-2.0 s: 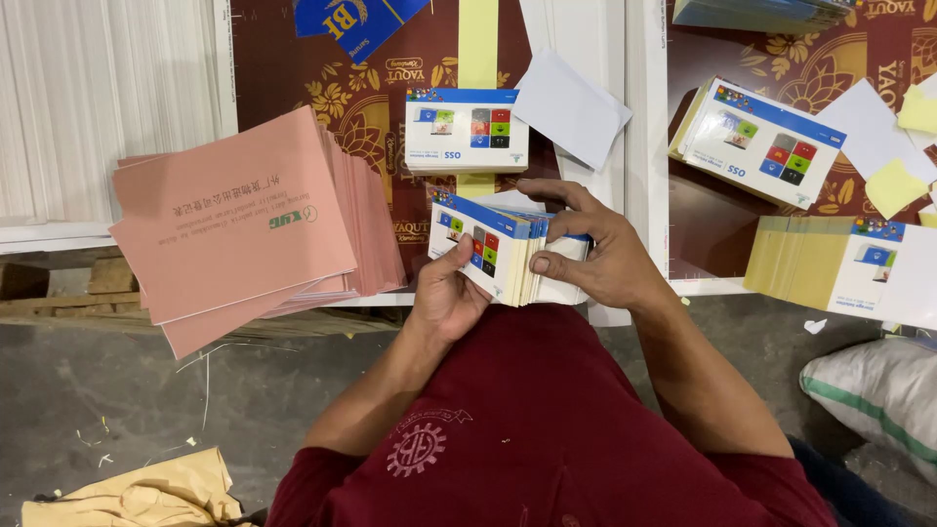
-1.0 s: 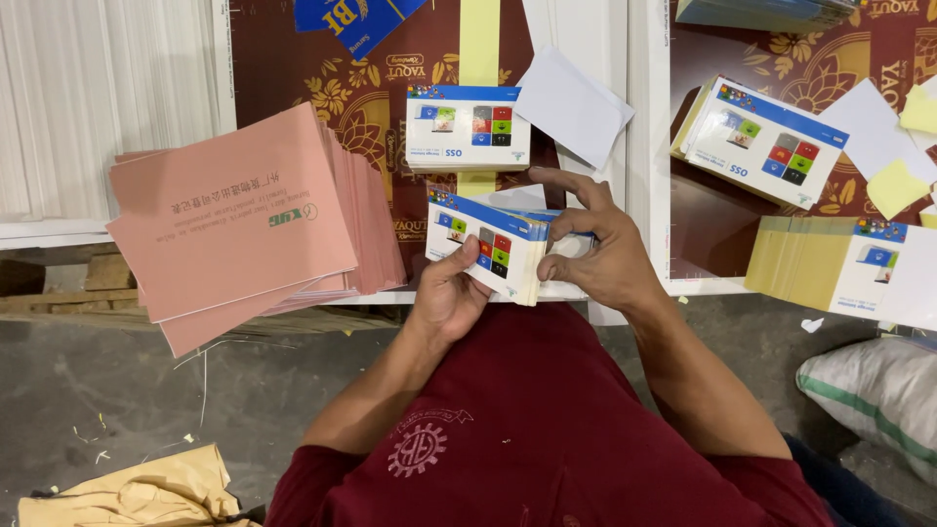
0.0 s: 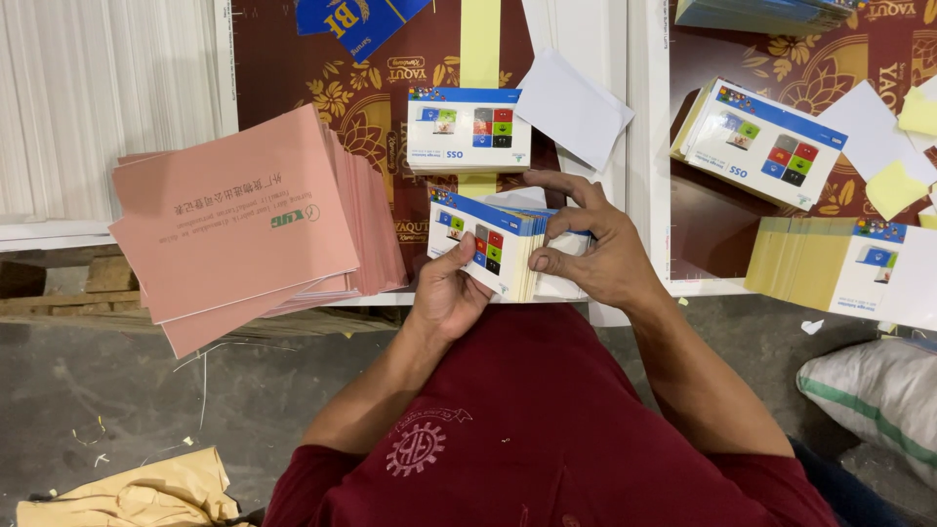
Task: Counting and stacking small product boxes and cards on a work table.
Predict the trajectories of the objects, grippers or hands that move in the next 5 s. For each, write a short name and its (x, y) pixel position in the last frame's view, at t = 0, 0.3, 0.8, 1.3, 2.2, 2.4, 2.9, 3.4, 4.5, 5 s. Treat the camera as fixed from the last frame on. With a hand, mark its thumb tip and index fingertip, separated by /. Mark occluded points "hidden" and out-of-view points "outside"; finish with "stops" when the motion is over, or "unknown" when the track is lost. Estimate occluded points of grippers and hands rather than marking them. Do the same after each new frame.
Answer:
stack of OSS printed cards: (489, 246) (488, 245) (480, 242) (491, 248) (492, 249) (492, 250) (484, 249) (508, 265) (620, 192) (510, 252)
few loose OSS cards: hidden hidden hidden hidden hidden hidden hidden hidden (493, 244) (472, 235)
left hand: (467, 237)/(487, 215) (464, 236)/(484, 216) (463, 235)/(479, 218) (472, 237)/(493, 221) (470, 239)/(493, 222) (469, 239)/(494, 223) (466, 245)/(489, 224) (501, 272)/(496, 242) (496, 253)/(447, 210) (488, 277)/(418, 227)
right hand: (527, 268)/(544, 251) (527, 263)/(538, 249) (542, 252)/(532, 237) (535, 276)/(550, 242) (528, 274)/(539, 244) (530, 273)/(539, 243) (526, 269)/(540, 251) (544, 287)/(539, 237) (620, 227)/(652, 191) (571, 278)/(554, 244)

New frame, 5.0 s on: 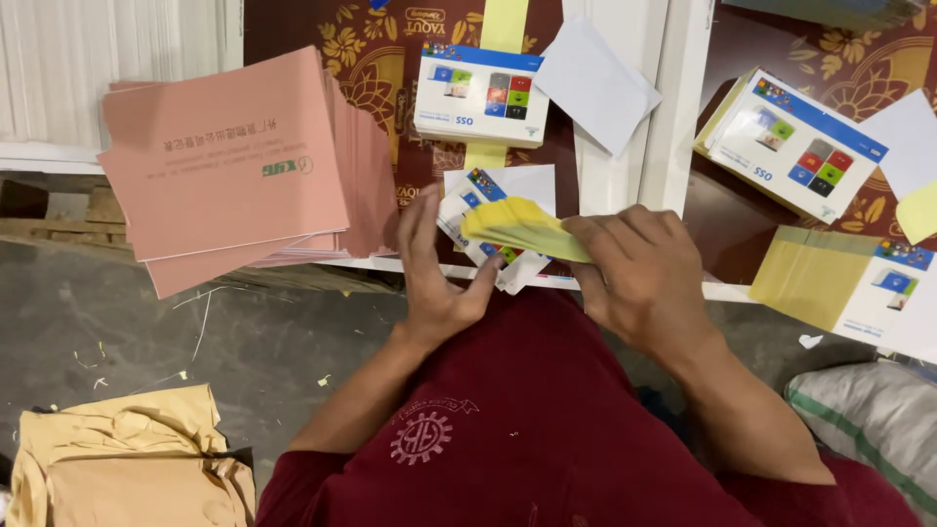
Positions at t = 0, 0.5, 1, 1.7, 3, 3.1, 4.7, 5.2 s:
stack of OSS printed cards: (524, 231) (536, 229) (542, 244) (544, 236) (542, 232) (532, 229) (489, 78) (473, 67)
white paper slip: (593, 85) (593, 85) (593, 85) (593, 85) (584, 176) (524, 210) hidden hidden
left hand: (498, 256)/(431, 196) (499, 239)/(505, 213) (510, 274)/(517, 246) (505, 244)/(503, 215) (503, 243)/(500, 209) (504, 239)/(484, 178) (358, 106)/(370, 46) (360, 101)/(377, 39)
right hand: (585, 265)/(571, 226) (569, 249)/(598, 191) (566, 252)/(582, 239) (644, 163)/(641, 109) (647, 169)/(616, 150) (615, 216)/(561, 190) (555, 17)/(552, 34) (527, 31)/(525, 29)

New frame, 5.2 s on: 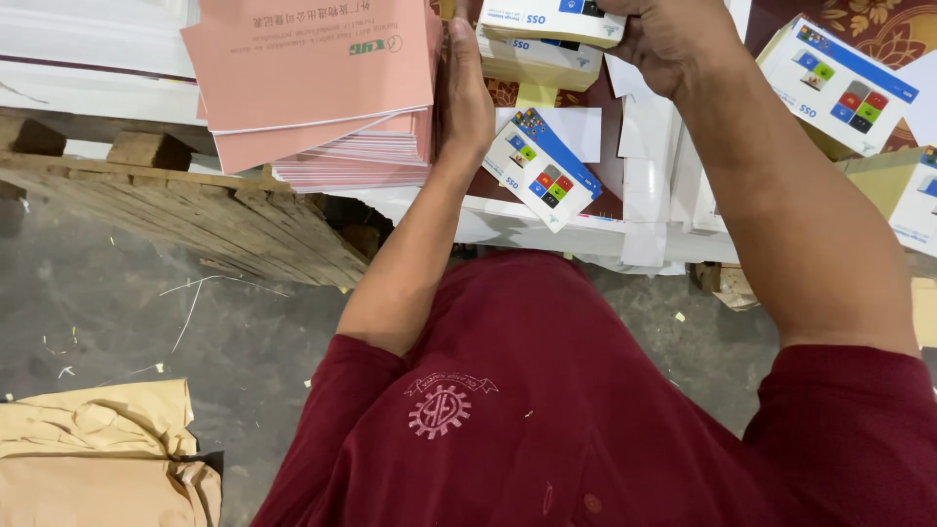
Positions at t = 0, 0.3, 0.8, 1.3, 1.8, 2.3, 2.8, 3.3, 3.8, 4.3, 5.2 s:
stack of OSS printed cards: (552, 19) (542, 16) (539, 17) (542, 20) (545, 21) (539, 22) (539, 24) (564, 38) stops
thin bunch of OSS cards: (834, 85) (834, 85) (834, 85) (834, 85) (834, 85) (834, 85) (834, 85) (834, 85) (834, 85) (792, 108) (808, 107)
left hand: (454, 32)/outside (461, 34)/outside (473, 45)/(464, 3) (486, 57)/outside (494, 65)/(469, 5) (486, 66)/(466, 15) (492, 68)/(468, 23) (522, 161)/(487, 91) (626, 224)/(644, 177) (693, 158)/(703, 111) (727, 114)/(743, 95)
right hand: outside outside outside (584, 89)/(604, 4) (587, 82)/(601, 23) (576, 92)/(587, 17) (574, 100)/(583, 20) (777, 56)/(783, 42) (815, 165)/(857, 115) (802, 169)/(827, 89) (789, 173)/(832, 67)

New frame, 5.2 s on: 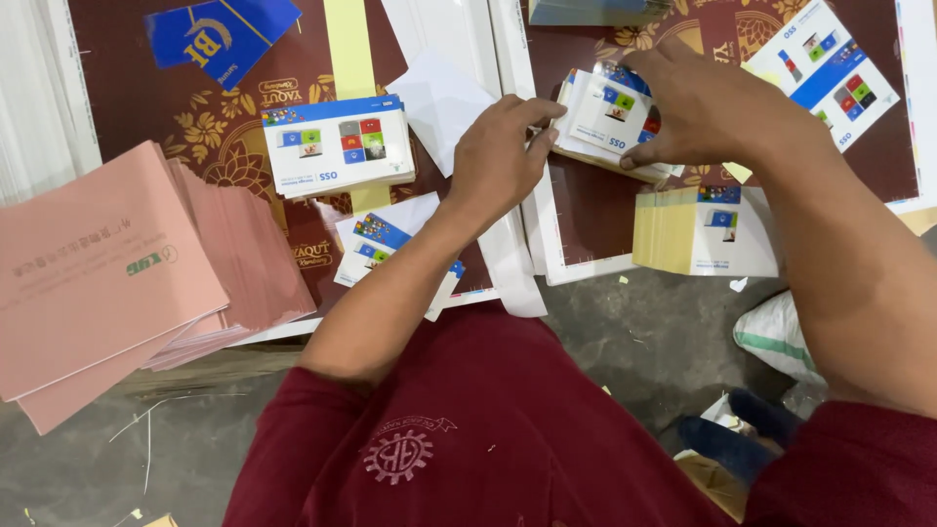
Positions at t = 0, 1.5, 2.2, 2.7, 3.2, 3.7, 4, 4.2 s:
thin bunch of OSS cards: (615, 113) (692, 58) hidden hidden (736, 101) hidden hidden hidden
few white paper slips: hidden (606, 59) (615, 83) (623, 103) (492, 110) (441, 85) stops
stack of yellow-backed OSS cards: hidden hidden (613, 135) (613, 135) (613, 135) (613, 135) (602, 117) (603, 115)
left hand: (552, 134)/(559, 113) (576, 62)/(578, 53) (583, 60)/(586, 33) (569, 54)/(558, 75) (459, 75)/(449, 61) (527, 159)/(529, 132) (542, 192)/(531, 170) (544, 196)/(528, 170)
right hand: (634, 164)/(631, 54) (680, 53)/(688, 30) unknown

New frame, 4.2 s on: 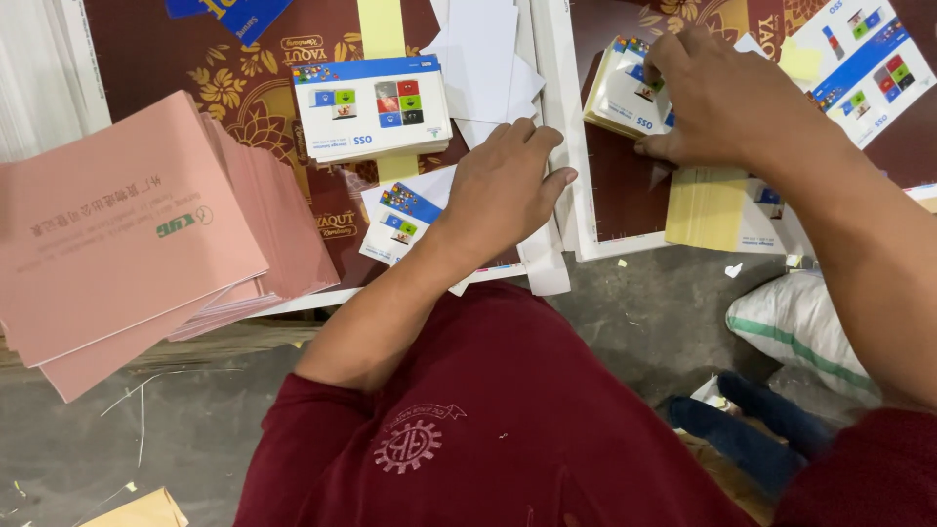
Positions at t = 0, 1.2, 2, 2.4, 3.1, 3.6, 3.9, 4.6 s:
stack of yellow-backed OSS cards: (632, 91) (641, 91) (610, 131) (610, 132) (626, 120) (614, 142) (637, 156) (645, 157)
bunch of white separator slips: hidden hidden hidden hidden (583, 128) (601, 142) (589, 131) (579, 126)
left hand: (569, 176)/(554, 146) (604, 116)/(572, 45) (593, 126)/(580, 67) (597, 126)/(580, 70) (550, 118)/(578, 107) (581, 142)/(599, 131) (586, 153)/(585, 125) (573, 141)/(566, 113)
right hand: (652, 149)/(662, 62) (634, 125)/(645, 47) (619, 150)/(619, 87) (619, 152)/(621, 90) (658, 118)/(642, 80) (663, 140)/(673, 86) (649, 165)/(669, 121) (650, 162)/(669, 122)

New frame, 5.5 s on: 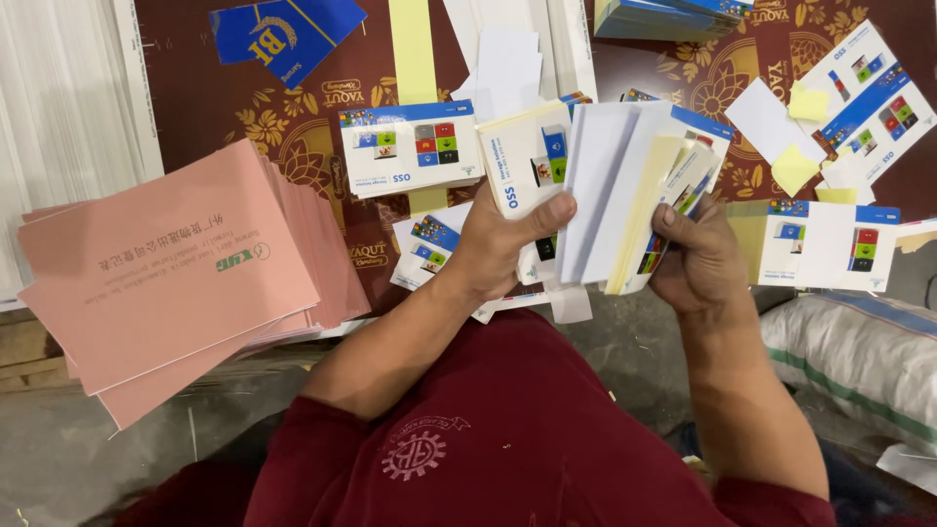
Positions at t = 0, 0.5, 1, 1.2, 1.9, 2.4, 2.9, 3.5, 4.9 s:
stack of yellow-backed OSS cards: (600, 183) (603, 206) (572, 226) (692, 194) (586, 149) (649, 236) (511, 312) (429, 314) (441, 281)
bunch of white separator slips: (605, 183) (646, 200) (688, 136) (622, 136) (506, 151) stops
white rectangular paper slip: (455, 217) (455, 217) (455, 217) (455, 217) (455, 217) (455, 217) (455, 217) (384, 322) (381, 252)
left hand: (567, 202)/(578, 160) (593, 226)/(607, 189) (562, 221)/(596, 201) (561, 308)/(586, 266) (566, 365)/(571, 320) (528, 322)/(554, 290) (462, 315)/(493, 279) (419, 327)/(345, 301) (408, 297)/(389, 265)
right hand: (659, 211)/(653, 168) (674, 226)/(650, 196) (726, 199)/(736, 159) (681, 187)/(724, 149) (575, 145)/(624, 94) (626, 252)/(666, 214) (488, 333)/(508, 261) (473, 327)/(444, 253) (608, 199)/(597, 117)

